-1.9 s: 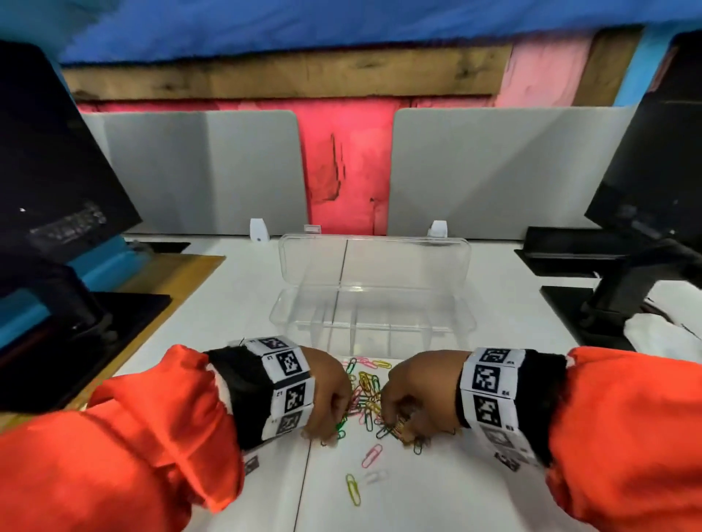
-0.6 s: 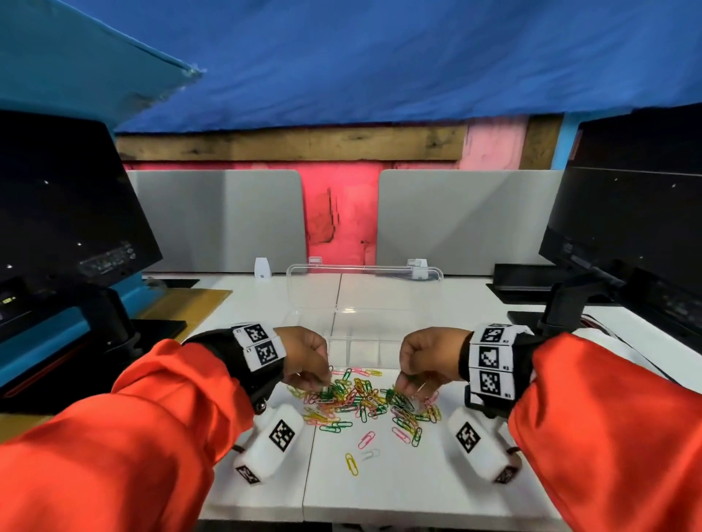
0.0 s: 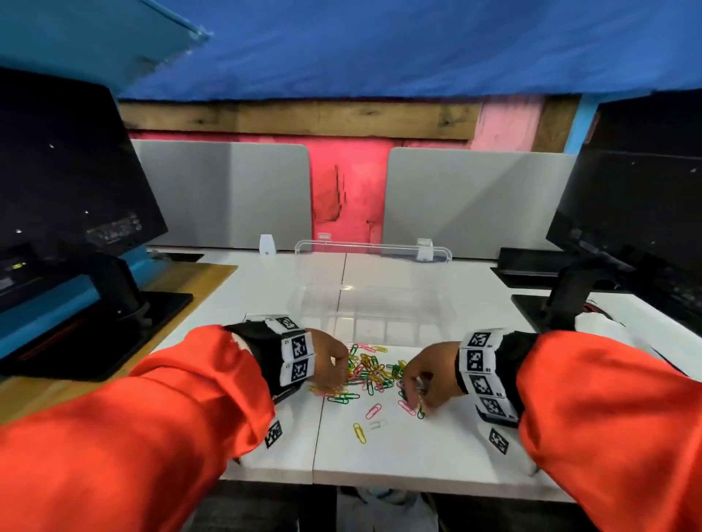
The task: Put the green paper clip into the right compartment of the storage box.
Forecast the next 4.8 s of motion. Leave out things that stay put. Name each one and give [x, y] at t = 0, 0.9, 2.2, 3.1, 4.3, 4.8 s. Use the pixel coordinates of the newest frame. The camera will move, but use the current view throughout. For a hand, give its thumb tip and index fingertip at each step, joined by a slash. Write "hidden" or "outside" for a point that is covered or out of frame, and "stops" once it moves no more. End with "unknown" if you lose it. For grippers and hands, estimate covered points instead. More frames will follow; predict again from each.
bunch of green paper clips: hidden hidden [332, 347] hidden hidden [348, 337]
left hand: [340, 376]/[346, 378] [349, 396]/[345, 389] [328, 341]/[343, 346] [370, 388]/[373, 375] [367, 357]/[362, 355] [347, 330]/[355, 335]
right hand: [421, 406]/[407, 405] [436, 367]/[434, 363] [427, 374]/[434, 376] [416, 375]/[411, 372] [399, 359]/[398, 359] [408, 337]/[407, 335]

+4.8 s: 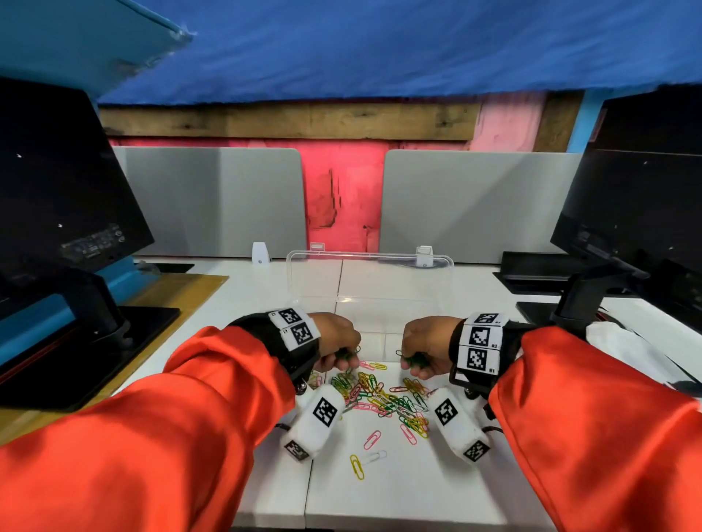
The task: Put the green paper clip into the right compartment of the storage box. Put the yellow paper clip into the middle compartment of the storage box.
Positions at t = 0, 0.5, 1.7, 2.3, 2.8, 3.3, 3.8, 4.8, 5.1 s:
bunch of green paper clips: [344, 354] [353, 330] [431, 349] stops
bunch of green paper clips: [418, 360] [424, 327] [433, 349] stops
left hand: [343, 348]/[351, 355] [363, 310]/[378, 324] [424, 289]/[423, 296] [378, 420]/[370, 408] [418, 414]/[430, 402] [417, 419]/[417, 409] [406, 423]/[409, 410] [374, 358]/[388, 361] [400, 413]/[405, 408]
right hand: [409, 355]/[407, 354] [426, 319]/[402, 322] [457, 309]/[438, 305] [451, 400]/[456, 401] [452, 403]/[435, 397] [436, 406]/[443, 399] [444, 407]/[449, 405] [477, 376]/[465, 378] [449, 414]/[458, 406]

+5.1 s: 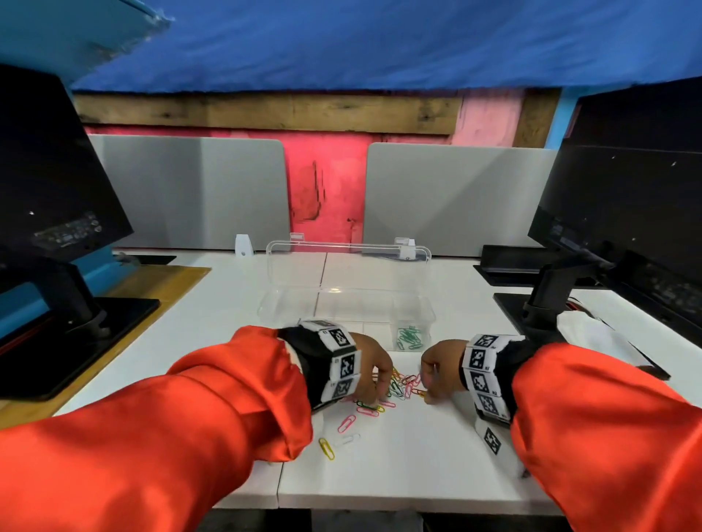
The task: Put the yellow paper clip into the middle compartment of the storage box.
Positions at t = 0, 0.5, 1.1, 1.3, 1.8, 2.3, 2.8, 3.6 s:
left hand: [374, 397]/[380, 393] [372, 402]/[373, 394] [367, 380]/[363, 376] [345, 366]/[345, 360] [314, 357]/[333, 361] [328, 446]/[341, 430] [331, 441]/[334, 429] [300, 332]/[312, 337]
right hand: [423, 399]/[431, 391] [424, 392]/[432, 385] [425, 389]/[433, 383] [414, 375]/[419, 372] [402, 360]/[401, 364] [378, 378]/[389, 370] [382, 366]/[398, 364] [408, 340]/[408, 344]

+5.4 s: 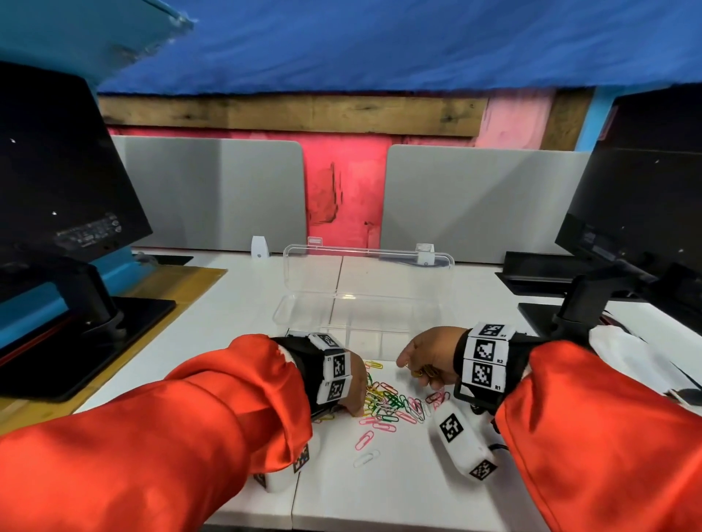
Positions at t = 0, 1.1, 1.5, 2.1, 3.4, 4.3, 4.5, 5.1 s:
bunch of yellow paper clips: hidden hidden hidden hidden [342, 320] [397, 343] stops
bunch of yellow paper clips: hidden hidden hidden hidden [440, 315] [399, 343] stops
left hand: [355, 406]/[353, 398] [334, 368]/[334, 355] [321, 349]/[347, 361] [317, 382]/[326, 382] [346, 311]/[351, 312] [388, 290]/[401, 283] [378, 288]/[391, 287] [308, 400]/[319, 395]
right hand: [419, 368]/[408, 372] [370, 389]/[377, 388] [373, 393]/[383, 383] [386, 362]/[389, 363] [449, 313]/[418, 308] [429, 306]/[403, 298] [422, 302]/[403, 291] [389, 382]/[380, 383]

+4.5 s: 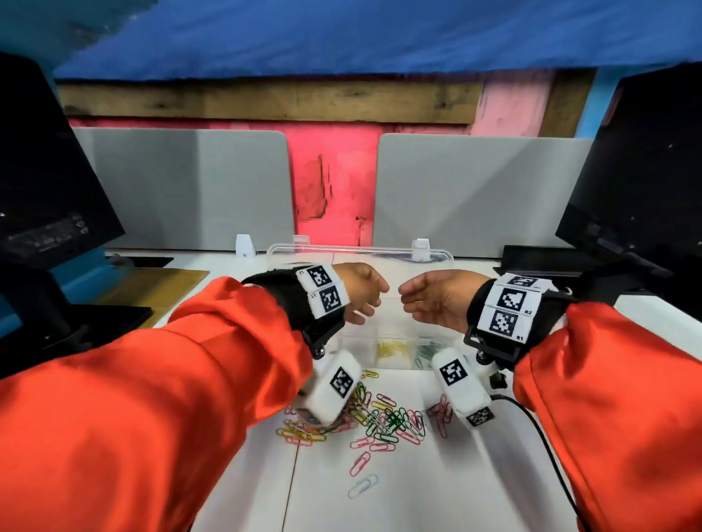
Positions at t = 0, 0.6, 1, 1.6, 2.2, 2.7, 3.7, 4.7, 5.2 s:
left hand: [372, 291]/[387, 290] [297, 418]/[309, 413] [299, 439]/[318, 418] [306, 430]/[321, 417] [308, 417]/[313, 417] [290, 350]/[299, 348] [319, 434]/[322, 427] [316, 441]/[329, 433] [312, 387]/[307, 387]
right hand: [421, 305]/[400, 294] [387, 394]/[377, 395] [384, 405]/[381, 403] [384, 405]/[388, 405] [393, 370]/[379, 374] [372, 372]/[360, 361] [382, 398]/[388, 390] [367, 397]/[373, 402] [364, 416]/[356, 409]

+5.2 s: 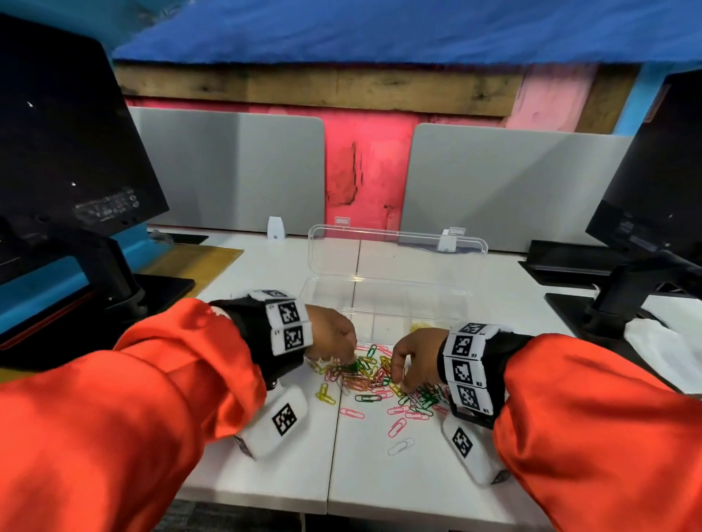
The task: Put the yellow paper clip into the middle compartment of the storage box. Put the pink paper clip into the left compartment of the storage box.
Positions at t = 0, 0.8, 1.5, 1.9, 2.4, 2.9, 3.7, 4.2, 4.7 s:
bunch of yellow paper clips: hidden hidden hidden hidden [393, 284] [405, 301] [426, 331] stops
bunch of yellow paper clips: hidden hidden hidden hidden [452, 298] [443, 310] [428, 331] stops
left hand: [351, 357]/[348, 356] [330, 401]/[321, 376] [331, 393]/[331, 393] [337, 361]/[345, 373] [392, 277]/[403, 273] [431, 255]/[428, 269] [362, 413]/[361, 401] [360, 416]/[357, 403] [377, 384]/[368, 385]
right hand: [398, 387]/[391, 380] [393, 386]/[402, 381] [413, 384]/[423, 379] [442, 351]/[447, 344] [455, 293]/[440, 287] [459, 294]/[440, 284] [457, 405]/[451, 410] [448, 406]/[451, 408] [451, 417]/[455, 416]

